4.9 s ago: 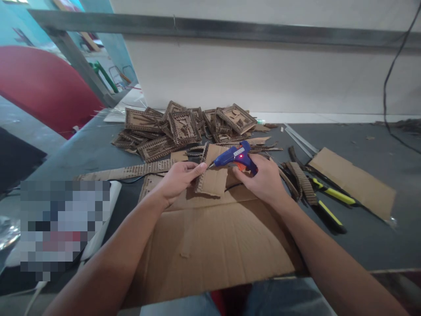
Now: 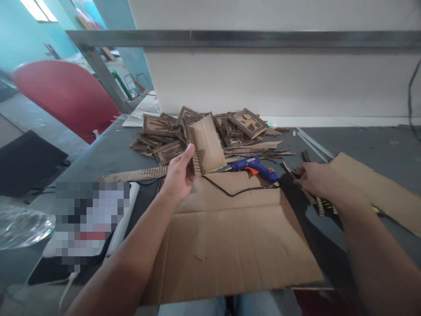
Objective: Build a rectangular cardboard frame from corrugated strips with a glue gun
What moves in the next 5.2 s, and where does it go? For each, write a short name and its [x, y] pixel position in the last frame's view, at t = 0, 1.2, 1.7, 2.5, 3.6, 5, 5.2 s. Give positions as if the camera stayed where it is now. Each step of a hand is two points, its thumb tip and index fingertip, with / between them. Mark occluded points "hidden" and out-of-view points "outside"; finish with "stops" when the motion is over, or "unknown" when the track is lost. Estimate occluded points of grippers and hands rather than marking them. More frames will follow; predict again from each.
rectangular cardboard frame panel: [207, 145] [221, 160] [223, 161] [222, 161] [232, 181] [238, 172] [236, 171]
corrugated cardboard strip: [304, 187] [217, 162] [218, 163] [215, 162] [225, 165] [229, 161] [228, 161]
left hand: [195, 144]/[199, 150] [223, 165]/[216, 171] [224, 168]/[216, 171] [223, 165]/[216, 170] [226, 172]/[227, 169] [218, 169]/[221, 159] [219, 167]/[221, 159]
right hand: [296, 181]/[299, 179] [221, 164]/[223, 159] [220, 163]/[221, 159] [219, 165]/[219, 162] [239, 151]/[233, 146] [250, 153]/[248, 154] [250, 153]/[247, 154]

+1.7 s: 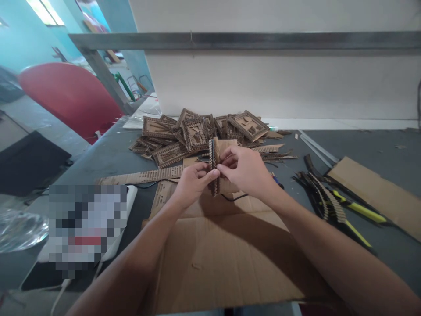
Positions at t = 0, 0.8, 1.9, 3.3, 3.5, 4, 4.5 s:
rectangular cardboard frame panel: [222, 165] [221, 165] [231, 186] [237, 177] [236, 176] [239, 175] [230, 182]
corrugated cardboard strip: [216, 167] [214, 166] [224, 169] [228, 165] [228, 165] [230, 164] [224, 166]
left hand: [223, 172]/[215, 175] [222, 170]/[215, 174] [225, 177]/[226, 173] [217, 173]/[220, 163] [217, 171]/[220, 163] [215, 166]/[219, 162] [221, 171]/[220, 170]
right hand: [219, 167]/[220, 163] [218, 169]/[218, 166] [239, 155]/[232, 150] [250, 157]/[247, 158] [249, 157]/[247, 158] [251, 155]/[248, 156] [238, 160]/[237, 159]

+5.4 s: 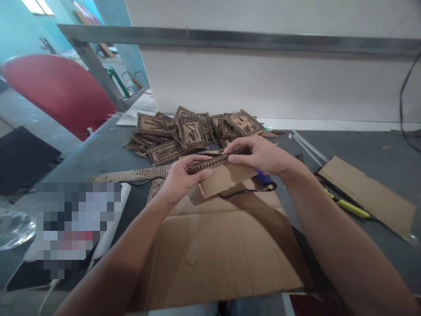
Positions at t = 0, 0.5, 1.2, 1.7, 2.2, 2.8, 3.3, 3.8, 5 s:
rectangular cardboard frame panel: [225, 176] [224, 179] [208, 174] [197, 172] [196, 172] [195, 172] [196, 172] [195, 173] [195, 188]
corrugated cardboard strip: [214, 162] [215, 166] [204, 157] [200, 160] [199, 159] [202, 164] [203, 169] [204, 170] [206, 187]
left hand: [215, 171]/[211, 159] [215, 174]/[214, 164] [201, 155]/[194, 157] [195, 152]/[192, 152] [195, 151]/[192, 149] [198, 155]/[188, 153] [193, 158]/[193, 159] [200, 156]/[197, 157] [210, 170]/[200, 170]
right hand: [227, 160]/[224, 157] [227, 167]/[224, 164] [211, 164]/[213, 161] [199, 167]/[204, 162] [198, 166]/[200, 157] [199, 163]/[203, 161] [198, 165]/[202, 164] [199, 164]/[199, 164] [203, 158]/[204, 149]

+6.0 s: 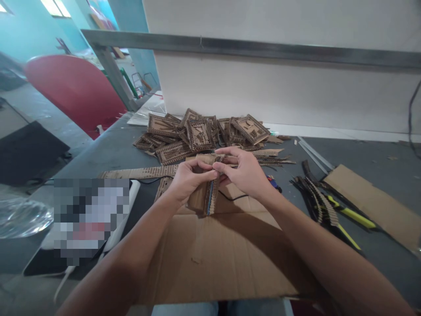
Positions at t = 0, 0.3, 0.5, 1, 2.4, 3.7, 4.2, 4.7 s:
blue hot glue gun: [270, 180] [270, 180] [270, 180] [270, 180] [253, 172] [250, 172] [249, 172] [252, 169]
rectangular cardboard frame panel: [204, 188] [203, 187] [204, 186] [204, 186] [204, 186] [209, 194] stops
left hand: [221, 173]/[211, 172] [221, 172]/[211, 171] [221, 173]/[214, 170] [218, 173]/[211, 172] [219, 171]/[208, 168] [228, 178]/[216, 175] stops
right hand: [213, 164]/[213, 154] [215, 162]/[211, 157] [216, 161]/[214, 157] [214, 161]/[216, 154] [251, 180]/[258, 173] [252, 178]/[255, 179] [251, 179]/[255, 178] [254, 177]/[256, 176]

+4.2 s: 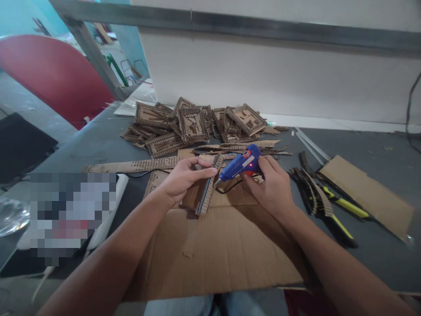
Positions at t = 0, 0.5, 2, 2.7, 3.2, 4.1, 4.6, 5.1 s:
blue hot glue gun: [243, 163] [246, 161] [250, 159] [252, 158] [254, 156] [257, 155] stops
left hand: [221, 171]/[209, 169] [222, 172]/[210, 169] [224, 176]/[213, 171] [223, 177]/[213, 172] [222, 176]/[213, 172] [224, 178]/[213, 174] stops
right hand: [245, 171]/[249, 171] [249, 169]/[250, 168] [248, 167]/[254, 165] [251, 166]/[259, 169] [255, 164]/[258, 162] [255, 164]/[260, 164] [256, 162]/[259, 161] [257, 163]/[263, 166]

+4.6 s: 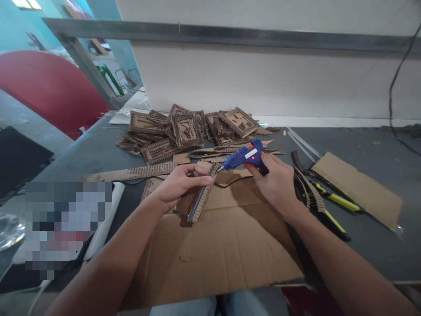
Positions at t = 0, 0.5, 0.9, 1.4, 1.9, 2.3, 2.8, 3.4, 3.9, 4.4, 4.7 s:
blue hot glue gun: [247, 155] [250, 156] [251, 153] [251, 155] [242, 163] [238, 167] [235, 167] [235, 168] [235, 171] [233, 171] [235, 168]
rectangular cardboard frame panel: [195, 194] [195, 196] [194, 196] [195, 195] [195, 185] stops
corrugated cardboard strip: [206, 193] [205, 194] [205, 194] [206, 194] [206, 181] stops
left hand: [216, 181]/[207, 177] [217, 182]/[207, 178] [218, 183]/[207, 178] [217, 182]/[206, 178] [211, 168]/[201, 165] stops
right hand: [249, 164]/[251, 162] [250, 164]/[255, 167] [253, 162]/[255, 161] [251, 164]/[258, 167] [245, 169]/[252, 172] [240, 172]/[246, 172] [239, 174]/[241, 170] [239, 174]/[241, 171] [239, 177]/[243, 176] [239, 177]/[239, 173] [241, 174]/[240, 170]

